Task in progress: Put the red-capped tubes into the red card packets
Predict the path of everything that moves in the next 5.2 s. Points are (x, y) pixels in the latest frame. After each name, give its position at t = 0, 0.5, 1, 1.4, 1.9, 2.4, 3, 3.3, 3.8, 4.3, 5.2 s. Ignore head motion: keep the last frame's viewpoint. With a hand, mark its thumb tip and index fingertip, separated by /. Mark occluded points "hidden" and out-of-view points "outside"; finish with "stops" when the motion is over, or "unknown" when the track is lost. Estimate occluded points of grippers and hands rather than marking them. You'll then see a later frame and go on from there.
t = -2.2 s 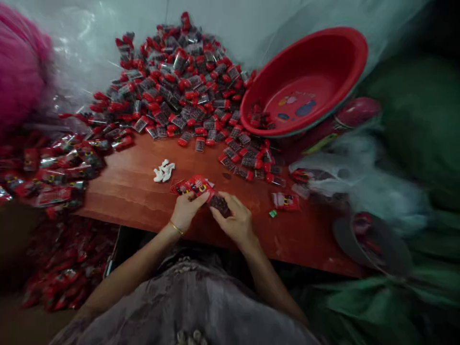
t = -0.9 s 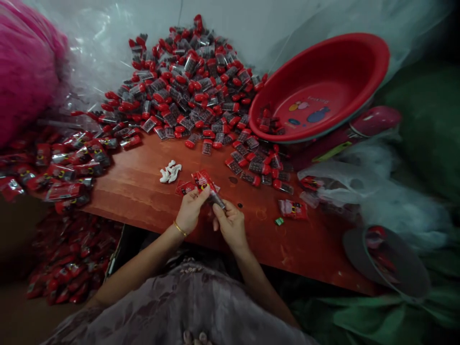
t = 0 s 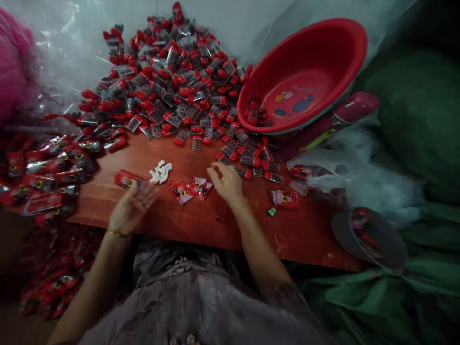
red card packet: (128, 179) (88, 187) stops
red card packet: (201, 188) (201, 188) (201, 188) (202, 188) (204, 194) (202, 192) (201, 191) (201, 197) (199, 193) (199, 192) (194, 192)
red-capped tube: hidden hidden (232, 179) (232, 179) (232, 179) (232, 179) (229, 188) (219, 217) (216, 211) (211, 204) (206, 204)
left hand: (136, 182)/(145, 185) (179, 199)/(177, 188) (193, 198)/(192, 186) (203, 192)/(203, 185) (208, 197)/(204, 201) (207, 188)/(203, 189) (200, 182)/(196, 188) (202, 188)/(204, 189) (209, 196)/(207, 190) (212, 197)/(206, 197) (212, 197)/(210, 194)
right hand: (205, 171)/(207, 169) (201, 189)/(200, 179) (200, 194)/(197, 184) (209, 195)/(204, 188) (210, 197)/(208, 204) (212, 187)/(207, 198) (232, 192)/(228, 190) (225, 212)/(217, 217) (219, 204)/(214, 211) (217, 199)/(210, 200) (220, 195)/(209, 197)

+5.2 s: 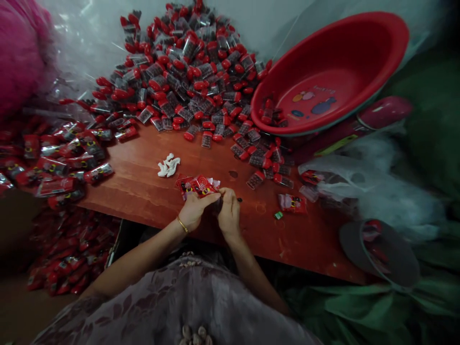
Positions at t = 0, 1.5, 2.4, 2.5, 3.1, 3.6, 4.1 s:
red card packet: (205, 188) (115, 178) stops
red card packet: hidden (208, 188) (217, 183) (218, 189) (220, 187) (218, 188) (215, 190)
red-capped tube: (256, 180) (256, 180) (256, 180) (256, 180) (256, 180) (260, 177) (247, 199)
left hand: (221, 194)/(219, 191) (165, 180)/(172, 181) (216, 187)/(216, 188) (220, 194)/(218, 196) (228, 196)/(224, 195) (222, 180)/(215, 183) (216, 183)/(212, 186)
right hand: (230, 193)/(217, 194) (209, 189)/(206, 184) (223, 191)/(220, 182) (228, 190)/(229, 172) (231, 187)/(225, 193) (255, 173)/(263, 181) (244, 201)/(243, 196)

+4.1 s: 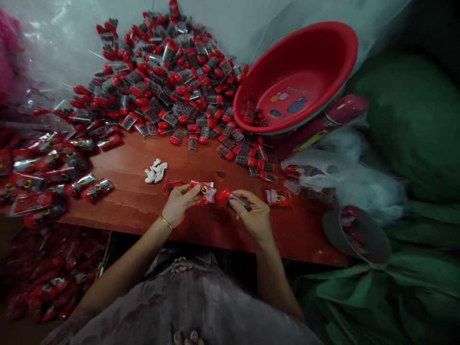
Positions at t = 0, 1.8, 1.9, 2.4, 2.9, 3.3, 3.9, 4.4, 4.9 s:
red card packet: (203, 193) (203, 186) (203, 186) (200, 186) (192, 186) (191, 187) (84, 185) stops
red-capped tube: (233, 198) (219, 200) (219, 200) (212, 195) (201, 193) hidden hidden hidden hidden
left hand: (202, 186)/(199, 189) (209, 190)/(209, 198) (215, 194)/(213, 198) (215, 198)/(213, 199) (206, 188)/(205, 190) (205, 193)/(206, 195) (112, 183)/(124, 183) (188, 206)/(188, 193) (201, 191)/(205, 194)
right hand: (230, 201)/(230, 196) (217, 203)/(216, 197) (216, 201)/(215, 197) (217, 200)/(216, 199) (204, 199)/(206, 194) (196, 198)/(202, 199) (230, 180)/(228, 168) (201, 199)/(196, 196) (212, 198)/(211, 182)

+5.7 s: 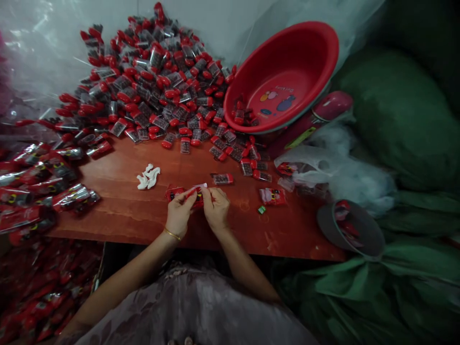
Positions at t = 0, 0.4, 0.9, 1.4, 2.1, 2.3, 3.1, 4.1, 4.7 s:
red card packet: (194, 196) (196, 194) (196, 196) (194, 200) (195, 204) (197, 206) (195, 197) (192, 197) (184, 195)
red-capped tube: (223, 179) (223, 184) (225, 195) (219, 209) (218, 221) (218, 220) (211, 210) (206, 210) (197, 207)
left hand: (201, 192)/(197, 191) (194, 186)/(188, 189) (199, 191)/(193, 193) (196, 193)/(194, 195) (199, 199)/(200, 204) (201, 202)/(200, 207) (207, 202)/(203, 202) (212, 206)/(210, 206) (197, 192)/(204, 196)
right hand: (205, 188)/(200, 196) (219, 188)/(218, 182) (224, 199)/(224, 195) (217, 213)/(215, 208) (216, 224)/(215, 222) (216, 223)/(215, 221) (208, 215)/(207, 210) (202, 215)/(201, 212) (196, 215)/(197, 209)

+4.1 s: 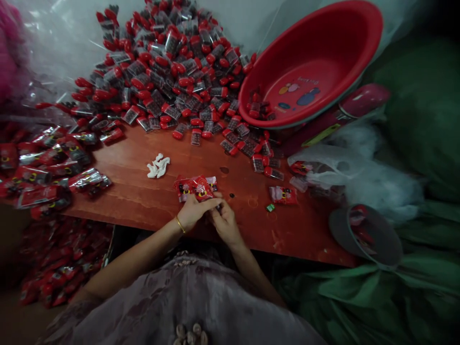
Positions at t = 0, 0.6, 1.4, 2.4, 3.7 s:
red card packet: (202, 188) (195, 185) (190, 185) (91, 164) (91, 164)
red-capped tube: (215, 202) (206, 198) hidden hidden hidden
left hand: (221, 198)/(218, 199) (208, 183)/(214, 188) (205, 188)/(209, 195) (193, 199)/(194, 188) (207, 186)/(205, 187)
right hand: (210, 207)/(209, 204) (205, 206)/(205, 201) (191, 200)/(203, 202) (206, 195)/(201, 191) (214, 187)/(207, 192)

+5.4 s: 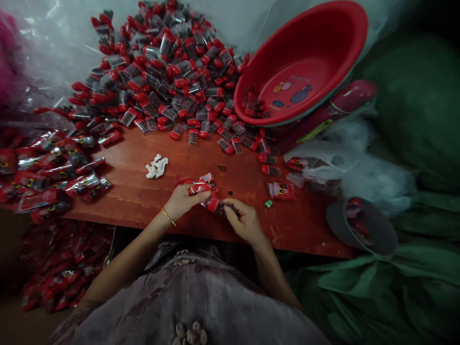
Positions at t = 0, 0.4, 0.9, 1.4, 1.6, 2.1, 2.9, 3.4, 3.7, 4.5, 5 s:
red card packet: hidden (205, 187) (206, 182) (196, 177) (196, 174) (197, 180) (89, 169) stops
red-capped tube: (221, 207) (220, 198) (216, 195) (206, 189) (205, 186) hidden hidden hidden hidden hidden hidden
right hand: (226, 207)/(220, 206) (222, 200)/(216, 196) (220, 195)/(216, 196) (213, 185)/(213, 187) (212, 191)/(211, 190) (208, 192)/(208, 194) (254, 154)/(261, 146) (209, 184)/(206, 174) (207, 188)/(201, 185) (209, 196)/(207, 201) (221, 187)/(214, 193)

